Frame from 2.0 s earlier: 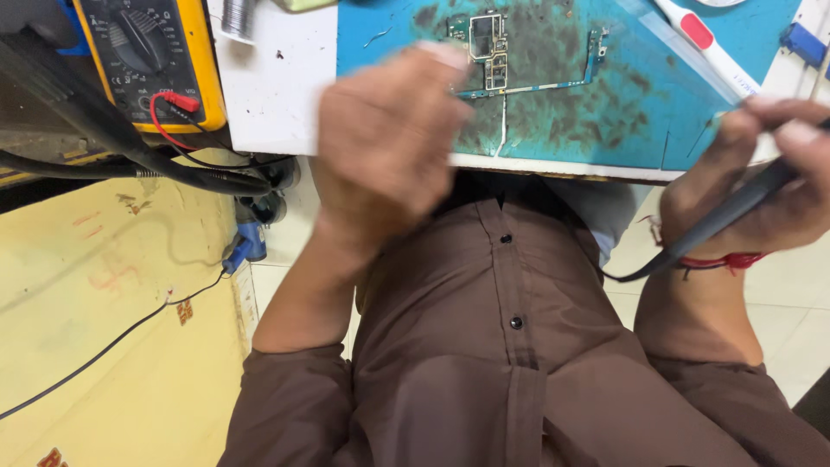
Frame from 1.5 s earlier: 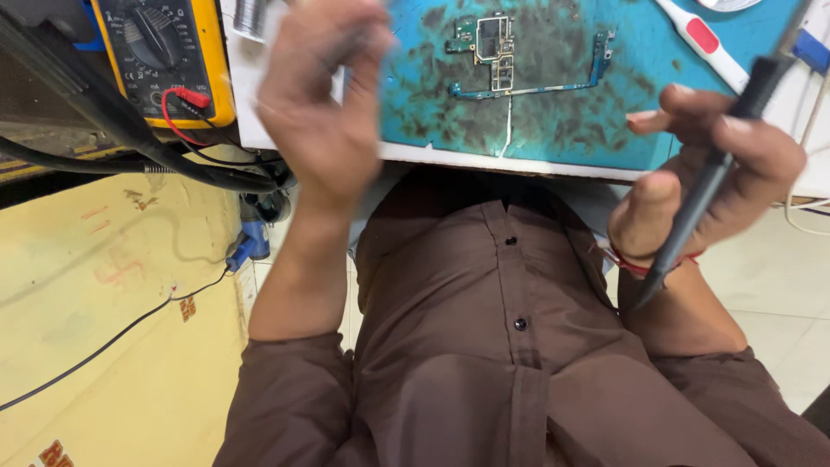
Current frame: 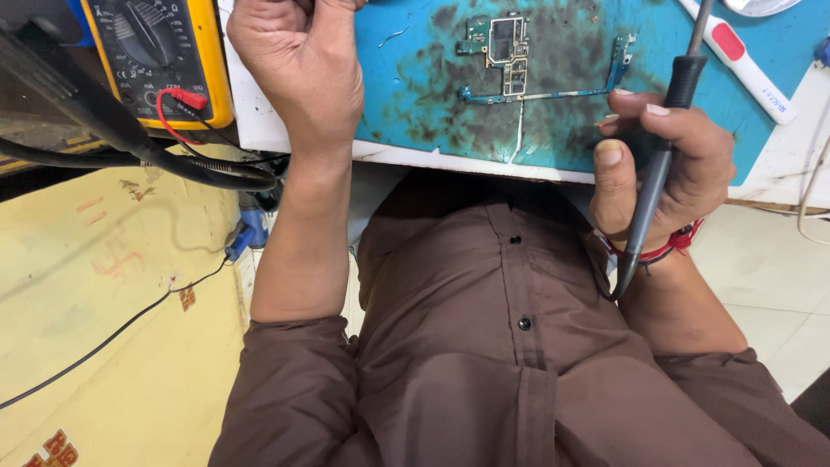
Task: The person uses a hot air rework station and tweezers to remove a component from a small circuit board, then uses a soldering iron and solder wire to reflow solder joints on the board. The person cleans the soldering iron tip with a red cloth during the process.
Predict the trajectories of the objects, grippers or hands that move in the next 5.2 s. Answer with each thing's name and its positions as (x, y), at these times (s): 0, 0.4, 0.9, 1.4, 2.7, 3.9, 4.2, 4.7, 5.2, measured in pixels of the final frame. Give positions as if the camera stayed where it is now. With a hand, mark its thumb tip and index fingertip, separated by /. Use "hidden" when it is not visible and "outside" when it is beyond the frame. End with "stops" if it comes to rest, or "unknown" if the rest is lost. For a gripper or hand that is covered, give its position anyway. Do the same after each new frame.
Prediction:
grey soldering iron: (670, 123) (674, 125) (640, 122) (628, 130) (631, 126) (625, 126) stops
metal tweezers: hidden hidden (392, 25) (449, 36) (451, 29) stops
left hand: outside outside (448, 11)/outside (504, 36)/(499, 24) (501, 30)/(496, 17) stops
right hand: (608, 144)/(662, 111) (609, 146)/(660, 114) (624, 118)/(650, 85) (592, 100)/(617, 95) (594, 97)/(618, 96) (584, 99)/(609, 98) (585, 99)/(610, 95) (581, 96)/(604, 95) (579, 97)/(603, 98)

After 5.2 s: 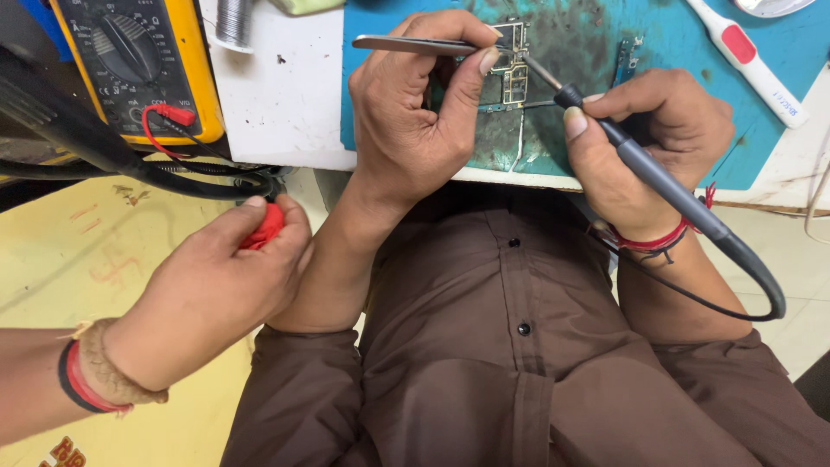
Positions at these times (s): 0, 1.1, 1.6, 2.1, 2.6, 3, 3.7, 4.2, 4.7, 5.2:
grey soldering iron: (619, 140) (696, 127) (566, 176) (576, 178) (459, 159) (222, 233) (571, 242) (531, 291) (378, 246) (265, 233)
red cloth bundle: (263, 226) (263, 226) (263, 226) (282, 305) (594, 320) (452, 304) (499, 316) (473, 367) (418, 339) (491, 253)
wooden drawer: hidden hidden hidden hidden hidden hidden (374, 202) (373, 204) (378, 266) (378, 266)
left hand: (489, 46)/(484, 34) outside/(490, 29) (543, 241)/(527, 211) (551, 237)/(544, 194) (425, 196)/(419, 177) (298, 282)/(301, 265) (342, 211)/(315, 189) (336, 223)/(323, 224) (390, 302)/(395, 270) (353, 289)/(355, 260)
right hand: (576, 110)/(601, 111) (670, 86)/(686, 49) (550, 190)/(584, 162) (335, 348)/(273, 319) (571, 299)/(575, 305) (426, 298)/(417, 276) (513, 277)/(482, 264) (470, 322)/(450, 305) (380, 323)/(389, 299) (519, 259)/(497, 254)

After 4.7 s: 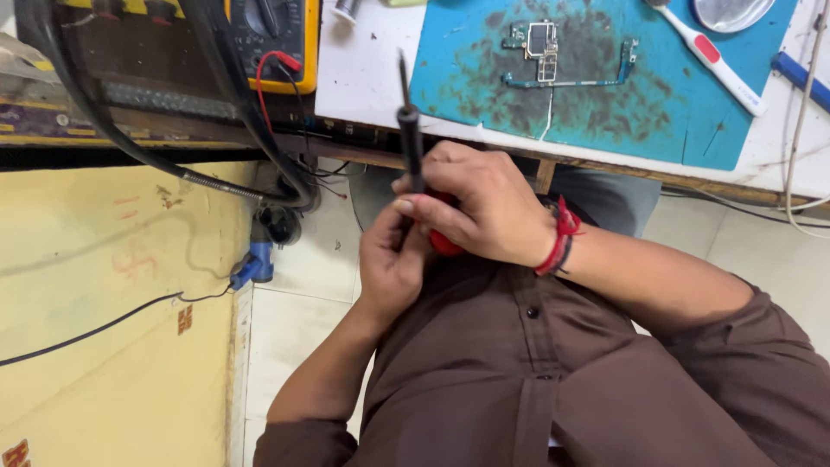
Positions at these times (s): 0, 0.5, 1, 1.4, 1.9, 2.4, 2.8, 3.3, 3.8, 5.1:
grey soldering iron: (412, 156) (320, 133) (320, 130) (326, 132) (337, 124) (376, 105) (634, 82) (660, 86) (648, 70) (628, 76)
red cloth bundle: (444, 236) (510, 158) (471, 156) (464, 158) (438, 149) (445, 143) hidden hidden hidden hidden
wooden drawer: (421, 160) (421, 160) (421, 160) (421, 160) (421, 160) (421, 160) (416, 136) (441, 131) hidden hidden
left hand: (415, 222)/(420, 197) (387, 195)/(390, 174) (386, 195)/(386, 173) (390, 193)/(390, 172) (397, 192)/(397, 169) (431, 186)/(430, 159) (493, 172)/(477, 131) (461, 147)/(437, 106) (494, 89)/(471, 30) (532, 59)/outside
right hand: (413, 211)/(421, 195) (532, 161)/(516, 141) (496, 192)/(486, 165) (478, 199)/(489, 168) (448, 218)/(446, 154) (475, 173)/(466, 137) (573, 111)/(600, 79) (676, 119)/(688, 77) (627, 64)/(640, 46) (595, 64)/(615, 59)

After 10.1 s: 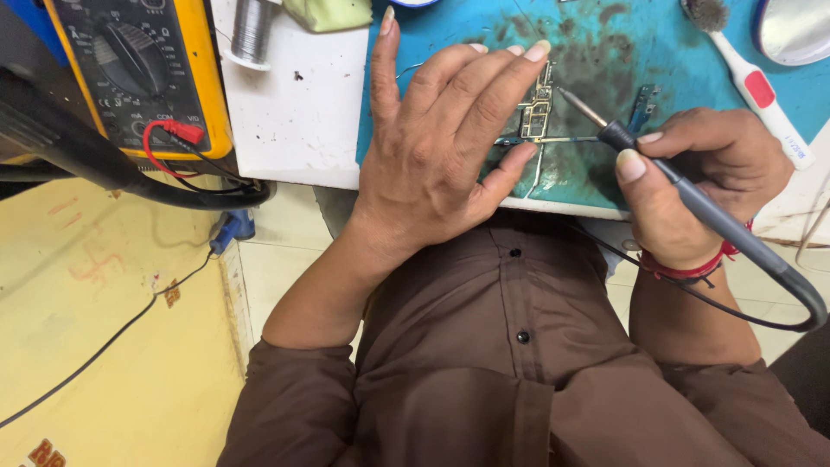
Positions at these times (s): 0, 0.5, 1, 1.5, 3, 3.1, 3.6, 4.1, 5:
grey soldering iron: (672, 179) (681, 188) (668, 238) (702, 221) (755, 220) (760, 214) (766, 196) (767, 185) (766, 176)
metal tweezers: hidden hidden hidden hidden hidden hidden (321, 108) (321, 31) (329, 24)
left hand: (532, 145)/(539, 46) (534, 155)/(529, 69) (519, 152)/(511, 81) (498, 143)/(502, 98) outside outside/(567, 10) (367, 81)/(340, 46) (364, 21)/outside (376, 19)/outside
right hand: (634, 153)/(662, 141) (641, 136)/(658, 135) (627, 186)/(634, 165) (663, 155)/(661, 162) (726, 169)/(754, 150) (726, 166)/(762, 140) (729, 145)/(760, 126) (723, 137)/(755, 116) (720, 130)/(753, 111)

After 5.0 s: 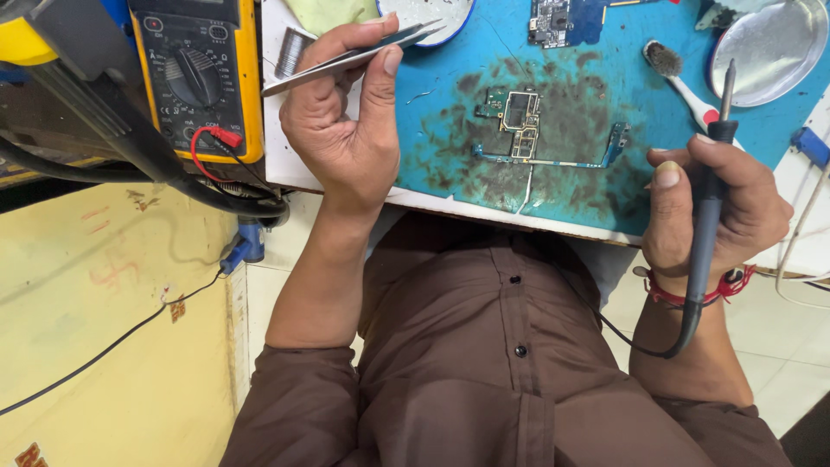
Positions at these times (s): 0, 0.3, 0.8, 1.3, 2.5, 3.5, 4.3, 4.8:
grey soldering iron: (709, 197) (709, 199) (674, 211) (618, 194) (612, 189) stops
metal tweezers: (353, 58) (349, 61) (432, 124) (465, 115) stops
left hand: (389, 56)/(374, 40) (387, 61)/(378, 49) (471, 110)/(467, 98) (506, 111)/(501, 100) stops
right hand: (670, 158)/(695, 144) (670, 160)/(695, 145) (649, 189)/(683, 158) (578, 155)/(601, 153) (570, 149)/(591, 154) (572, 155)/(592, 159) stops

